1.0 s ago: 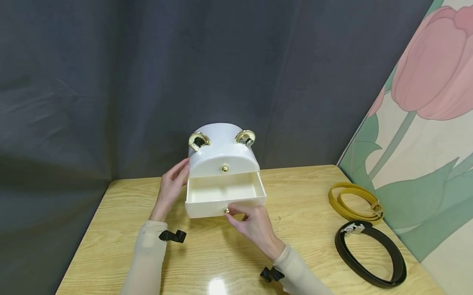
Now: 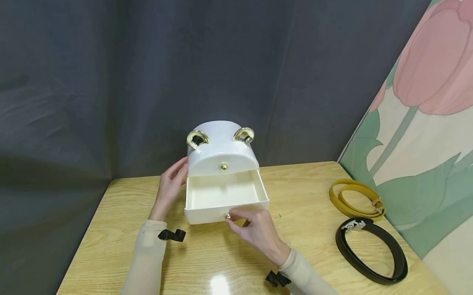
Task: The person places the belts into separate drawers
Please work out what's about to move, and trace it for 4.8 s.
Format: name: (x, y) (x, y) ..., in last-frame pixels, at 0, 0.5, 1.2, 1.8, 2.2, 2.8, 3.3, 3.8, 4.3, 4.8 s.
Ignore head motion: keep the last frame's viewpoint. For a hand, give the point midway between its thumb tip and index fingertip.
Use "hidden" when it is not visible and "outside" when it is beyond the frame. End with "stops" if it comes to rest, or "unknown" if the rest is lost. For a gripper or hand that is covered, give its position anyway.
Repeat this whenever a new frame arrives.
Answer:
right hand: (233, 219) (233, 219) (238, 218) (254, 218) (265, 218) (284, 216) (304, 214) (323, 218) (346, 221) (346, 234)

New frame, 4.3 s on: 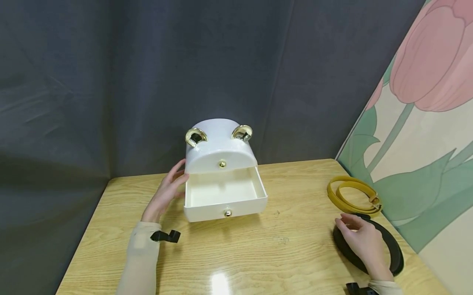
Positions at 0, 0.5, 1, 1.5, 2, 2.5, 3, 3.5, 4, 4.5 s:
coiled black belt: (369, 245) (369, 245) (369, 246) (370, 246) (371, 245) (371, 243) (371, 235) (360, 218) (345, 201) (335, 192)
right hand: (344, 217) (343, 230) (343, 233) (344, 233) (349, 230) (354, 225) (355, 222) (350, 214) (344, 204) (336, 200)

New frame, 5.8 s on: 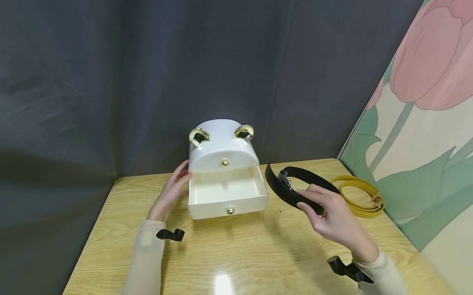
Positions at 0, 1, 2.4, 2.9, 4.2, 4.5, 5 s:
coiled black belt: (302, 188) (261, 186) (227, 188) stops
right hand: (302, 202) (260, 202) (234, 195) (233, 192) (229, 191) (227, 194) (229, 198)

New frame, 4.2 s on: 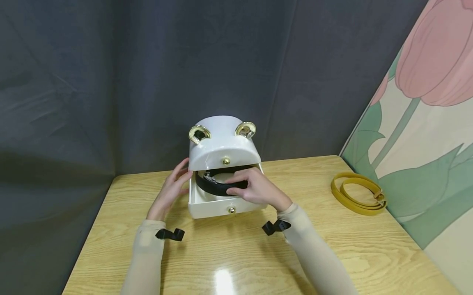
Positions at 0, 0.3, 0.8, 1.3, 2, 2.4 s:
right hand: (230, 189) (229, 193) (230, 197) stops

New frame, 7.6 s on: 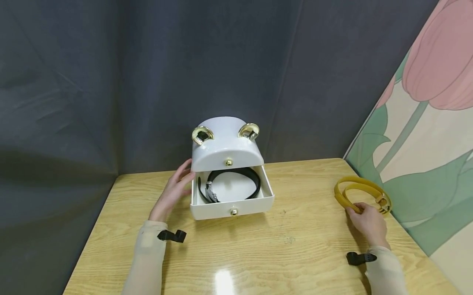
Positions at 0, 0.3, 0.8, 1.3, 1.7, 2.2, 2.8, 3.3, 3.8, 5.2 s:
white drawer with gold knob: (232, 196) (232, 196) (232, 196) (232, 196) (232, 196) (232, 196) (231, 195) (230, 188) (228, 183) (226, 178)
right hand: (357, 206) (357, 206) (350, 201) (336, 200) (293, 209) (242, 216) (237, 212) (235, 201) (234, 193) (232, 182)

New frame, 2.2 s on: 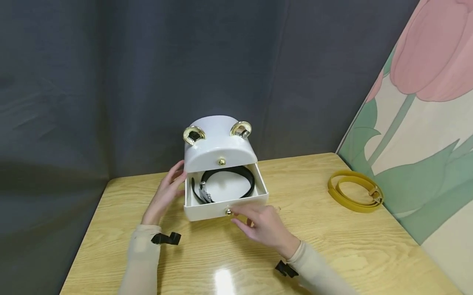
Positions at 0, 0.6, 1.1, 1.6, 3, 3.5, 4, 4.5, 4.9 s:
white drawer with gold knob: (225, 196) (225, 194) (224, 188) (222, 182) (220, 178) stops
right hand: (237, 215) (232, 211) (230, 200) (229, 192) (226, 181) (225, 180) (232, 184) (236, 190) (234, 193)

